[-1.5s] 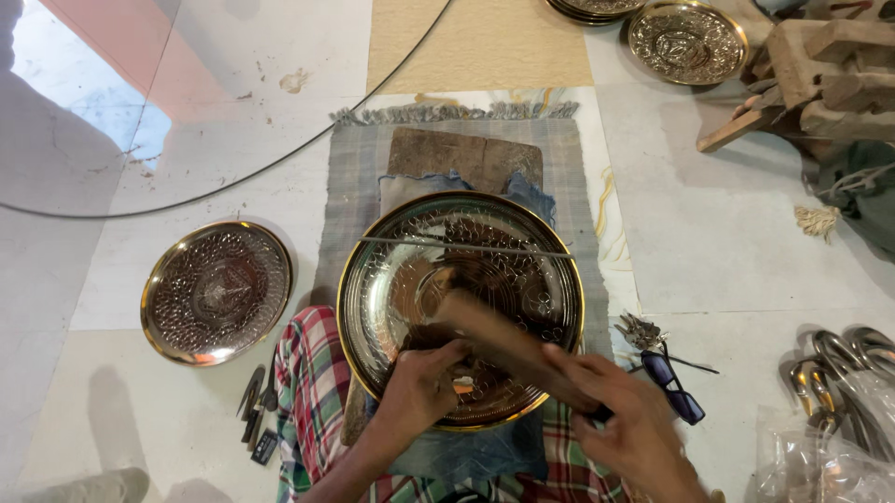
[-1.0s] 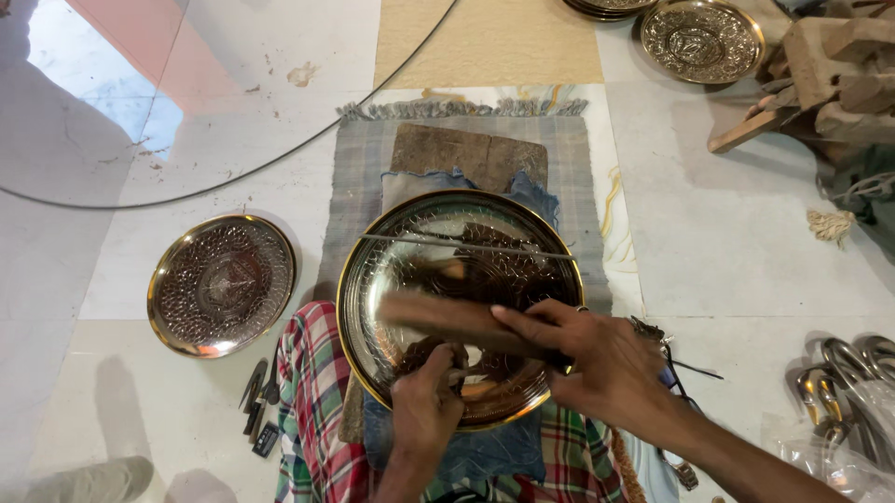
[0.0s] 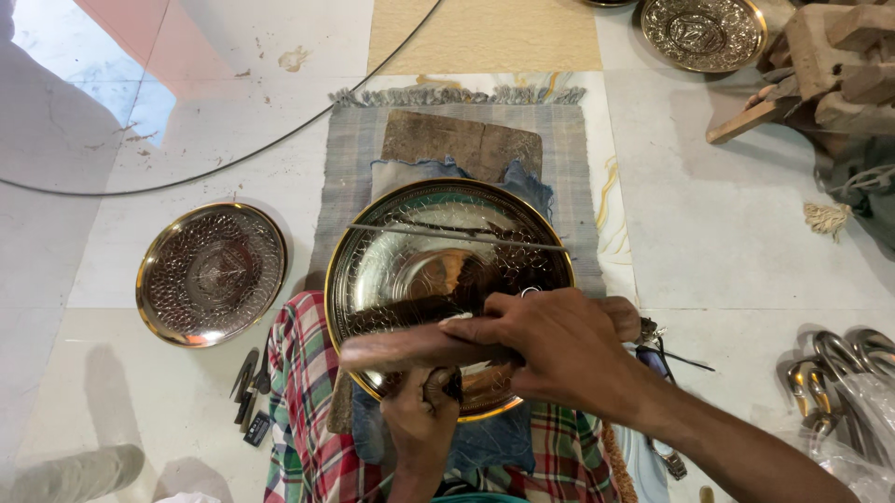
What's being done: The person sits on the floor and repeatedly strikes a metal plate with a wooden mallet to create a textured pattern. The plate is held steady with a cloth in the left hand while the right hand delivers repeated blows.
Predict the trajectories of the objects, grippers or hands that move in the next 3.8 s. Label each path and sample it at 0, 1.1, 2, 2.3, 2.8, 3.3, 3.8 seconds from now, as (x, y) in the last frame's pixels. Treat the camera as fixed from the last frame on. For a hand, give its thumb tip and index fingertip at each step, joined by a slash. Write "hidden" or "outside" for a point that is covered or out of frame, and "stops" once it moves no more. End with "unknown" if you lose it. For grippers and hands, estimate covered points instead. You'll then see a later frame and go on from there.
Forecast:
wooden mallet stick: (489, 337) (502, 337) (537, 435) (555, 434) (514, 370) (475, 329) (514, 348)
small metal engraving chisel: (441, 381) (456, 370) (475, 383) (440, 347) (452, 370) (451, 377) (452, 387)
left hand: (443, 377)/(440, 354) (439, 385)/(457, 346) (451, 384)/(489, 395) (438, 365)/(450, 337) (443, 403)/(447, 351) (442, 394)/(445, 358) (445, 395)/(443, 359)
right hand: (477, 387)/(441, 323) (520, 383)/(493, 316) (537, 439)/(553, 394) (556, 404)/(556, 381) (535, 415)/(521, 339) (528, 370)/(472, 289) (552, 386)/(477, 326)

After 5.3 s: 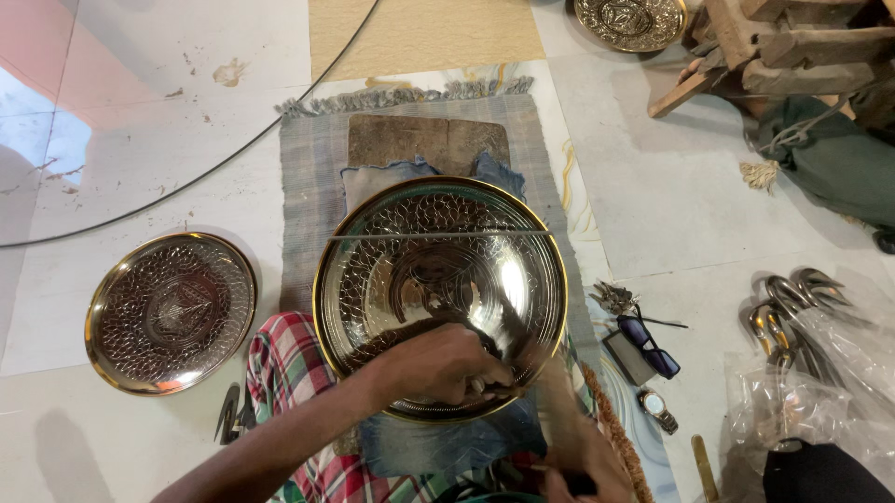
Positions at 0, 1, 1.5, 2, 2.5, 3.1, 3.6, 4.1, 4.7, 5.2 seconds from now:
wooden mallet stick: (564, 433) (496, 336) (488, 324) (549, 367) (597, 427) (544, 445) (575, 452) (556, 426) (520, 364) (515, 334)
small metal engraving chisel: (495, 388) (441, 365) (446, 366) (474, 373) (494, 385) (488, 398) (510, 395) (498, 384) (445, 368) (444, 395)
left hand: (487, 385)/(515, 390) (436, 387)/(437, 353) (441, 397)/(447, 371) (459, 382)/(486, 361) (464, 380)/(501, 384) (468, 390)/(494, 400) (491, 394)/(521, 399) (466, 385)/(505, 381) (445, 392)/(448, 365) (445, 389)/(443, 379)
right hand: (557, 457)/(578, 413) (520, 368)/(496, 299) (515, 360)/(465, 294) (580, 423)/(560, 357) (596, 453)/(650, 427) (546, 452)/(555, 417) (546, 473)/(575, 419) (557, 470)/(573, 411) (541, 408)/(525, 338) (539, 365)/(465, 323)

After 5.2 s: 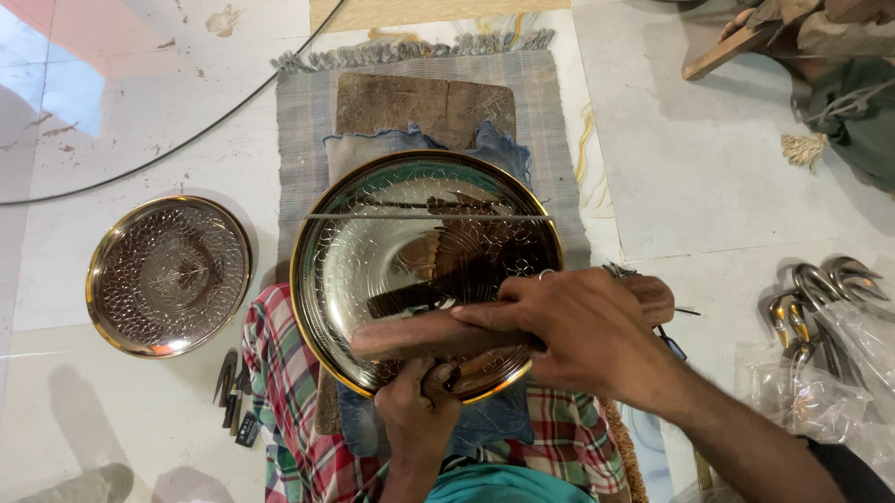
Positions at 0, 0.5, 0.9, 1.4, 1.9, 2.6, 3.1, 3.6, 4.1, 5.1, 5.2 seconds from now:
wooden mallet stick: (510, 320) (501, 313) (555, 346) (577, 420) (568, 433) (566, 421) (578, 424) (558, 363) (555, 357) (493, 324) (476, 313)
small metal engraving chisel: (438, 373) (457, 352) (476, 356) (496, 379) (501, 399) (510, 369) (508, 374) (480, 358) (442, 346) (449, 369) (452, 355)
left hand: (439, 366)/(438, 357) (441, 376)/(455, 340) (447, 371)/(482, 344) (466, 376)/(511, 376) (473, 387)/(507, 401) (483, 371)/(506, 367) (479, 368)/(517, 372) (454, 375)/(488, 352) (452, 363)/(447, 338) (451, 383)/(449, 343) (448, 383)/(450, 345)
right hand: (534, 353)/(458, 306) (541, 351)/(485, 280) (572, 390)/(559, 311) (574, 456)/(596, 404) (554, 436)/(579, 400) (552, 453)/(577, 398) (571, 446)/(604, 404) (577, 407)/(563, 340) (545, 398)/(563, 339) (489, 355)/(429, 294) (519, 349)/(446, 285)

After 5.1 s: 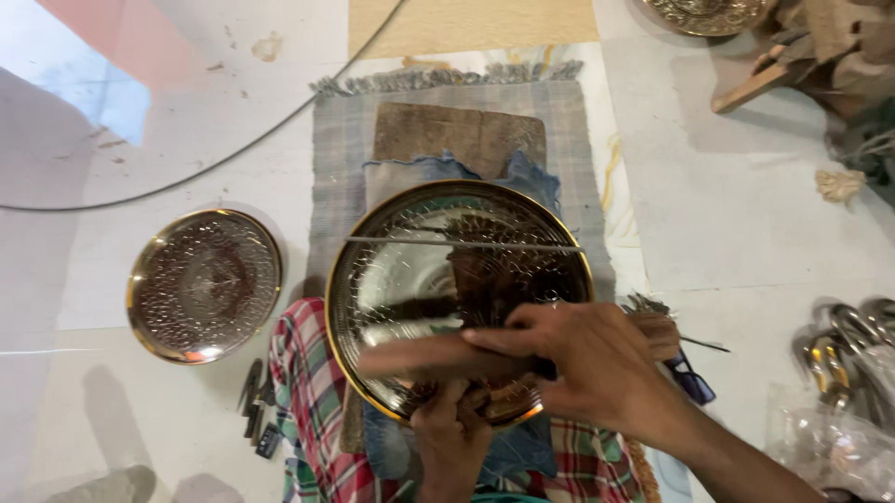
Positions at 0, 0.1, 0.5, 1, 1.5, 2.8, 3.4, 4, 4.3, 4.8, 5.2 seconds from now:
wooden mallet stick: (517, 351) (500, 339) (535, 353) (558, 366) (601, 421) (585, 445) (623, 453) (587, 356) (598, 359) (540, 325) (544, 336)
small metal engraving chisel: (468, 393) (471, 378) (481, 391) (493, 384) (510, 392) (528, 387) (527, 396) (489, 373) (475, 394) (465, 371) (470, 382)
left hand: (470, 406)/(469, 366) (467, 406)/(470, 368) (479, 403)/(488, 370) (473, 406)/(506, 370) (480, 397)/(528, 384) (501, 390)/(539, 385) (491, 389)/(542, 392) (465, 384)/(489, 365) (469, 393)/(474, 373) (468, 386)/(467, 368) (469, 389)/(471, 382)
right hand: (512, 382)/(455, 318) (542, 377)/(471, 309) (556, 382)/(486, 327) (585, 407)/(552, 342) (614, 457)/(621, 395) (580, 463)/(607, 423) (609, 475)/(625, 425) (619, 401)/(584, 321) (625, 400)/(541, 332) (570, 361)/(500, 289) (578, 367)/(485, 317)

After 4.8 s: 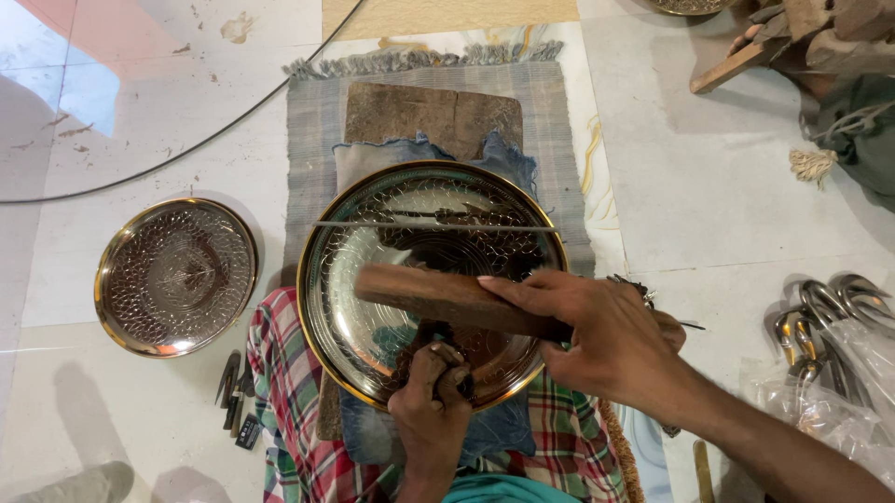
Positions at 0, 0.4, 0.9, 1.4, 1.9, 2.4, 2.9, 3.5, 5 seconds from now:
wooden mallet stick: (517, 307) (522, 318) (542, 330) (567, 340) (557, 352) (552, 366) (575, 411) (590, 391) (531, 323)
small metal engraving chisel: (446, 356) (452, 366) (467, 362) (486, 362) (483, 358) (482, 344) (508, 366) (493, 360) (455, 373)
left hand: (450, 371)/(449, 353) (451, 374)/(453, 366) (457, 378)/(475, 344) (458, 383)/(490, 356) (457, 383)/(498, 356) (475, 349)/(481, 347) (474, 368)/(519, 364) (469, 366)/(499, 354) (450, 372)/(456, 350)
right hand: (548, 342)/(477, 272) (556, 348)/(464, 301) (575, 367)/(516, 292) (588, 387)/(566, 334) (583, 395)/(569, 336) (568, 415)/(562, 347) (580, 441)/(601, 383) (588, 427)/(598, 359) (563, 361)/(473, 313)

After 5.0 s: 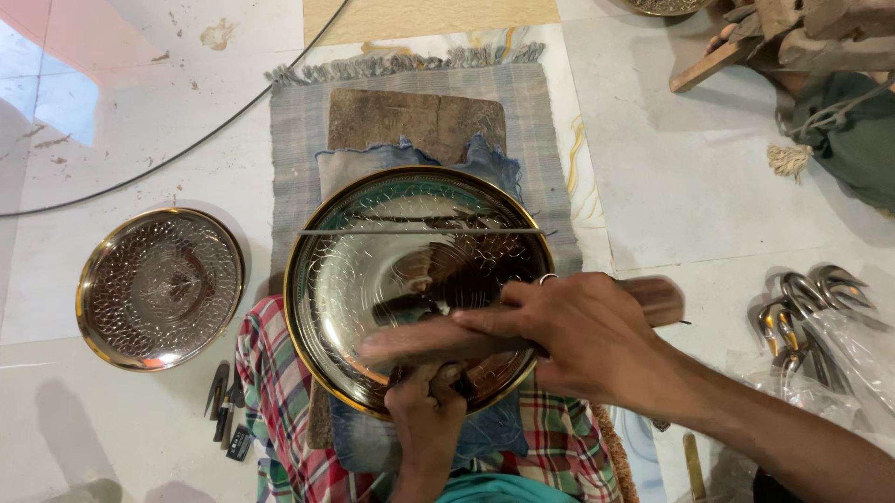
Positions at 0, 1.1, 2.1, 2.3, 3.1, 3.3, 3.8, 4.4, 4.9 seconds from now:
wooden mallet stick: (520, 324) (549, 343) (543, 317) (540, 330) (574, 409) (572, 415) (605, 405) (567, 361) (545, 320)
small metal engraving chisel: (447, 376) (476, 363) (455, 358) (465, 371) (501, 369) (504, 374) (498, 366) (470, 347) (469, 344)
left hand: (442, 375)/(448, 353) (450, 384)/(476, 358) (457, 372)/(462, 361) (456, 370)/(475, 357) (489, 379)/(508, 372) (480, 377)/(510, 377) (477, 371)/(501, 366) (462, 357)/(474, 344) (450, 355)/(474, 331)
right hand: (553, 361)/(463, 316) (575, 385)/(559, 308) (576, 347)/(503, 299) (560, 363)/(489, 306) (571, 455)/(589, 392) (570, 462)/(570, 406) (601, 432)/(625, 379) (588, 406)/(574, 336) (579, 364)/(551, 303)

